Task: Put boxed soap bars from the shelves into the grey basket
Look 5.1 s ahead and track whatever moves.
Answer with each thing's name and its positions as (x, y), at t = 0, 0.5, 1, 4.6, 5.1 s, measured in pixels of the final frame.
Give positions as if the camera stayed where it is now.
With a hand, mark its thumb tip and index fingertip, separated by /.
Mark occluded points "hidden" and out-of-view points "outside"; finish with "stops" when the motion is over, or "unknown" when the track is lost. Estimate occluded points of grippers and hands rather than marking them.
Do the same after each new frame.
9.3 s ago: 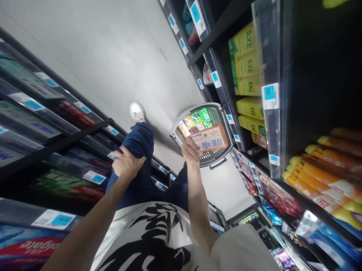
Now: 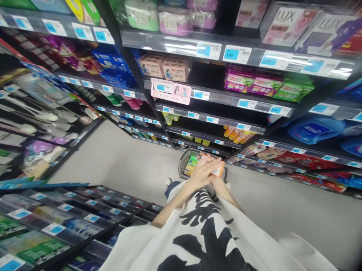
orange boxed soap bar: (214, 166) (218, 166) (202, 161) hidden hidden
left hand: (215, 174)/(221, 163) (219, 181)/(229, 180) (196, 158)/(194, 154) (148, 172)/(147, 172) (172, 169)/(174, 170)

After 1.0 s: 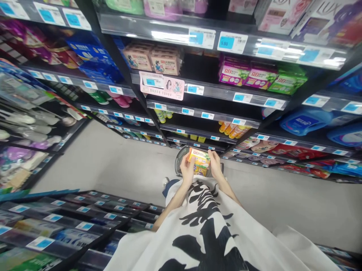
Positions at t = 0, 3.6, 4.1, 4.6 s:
left hand: (193, 156)/(191, 152) (143, 172)/(141, 172) (169, 167)/(171, 169) (182, 159)/(182, 159)

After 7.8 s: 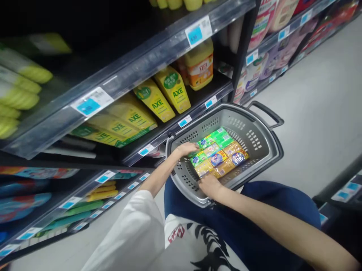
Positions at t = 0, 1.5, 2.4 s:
left hand: (192, 152)/(198, 154) (201, 135)/(203, 128) (203, 143)/(204, 129)
right hand: (204, 185)/(202, 186) (206, 138)/(212, 137) unknown

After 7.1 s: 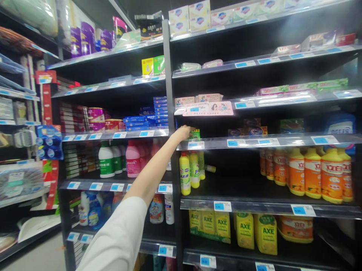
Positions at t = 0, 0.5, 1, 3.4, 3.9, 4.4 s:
left hand: (191, 135)/(194, 129) (228, 160)/(227, 159) outside unknown

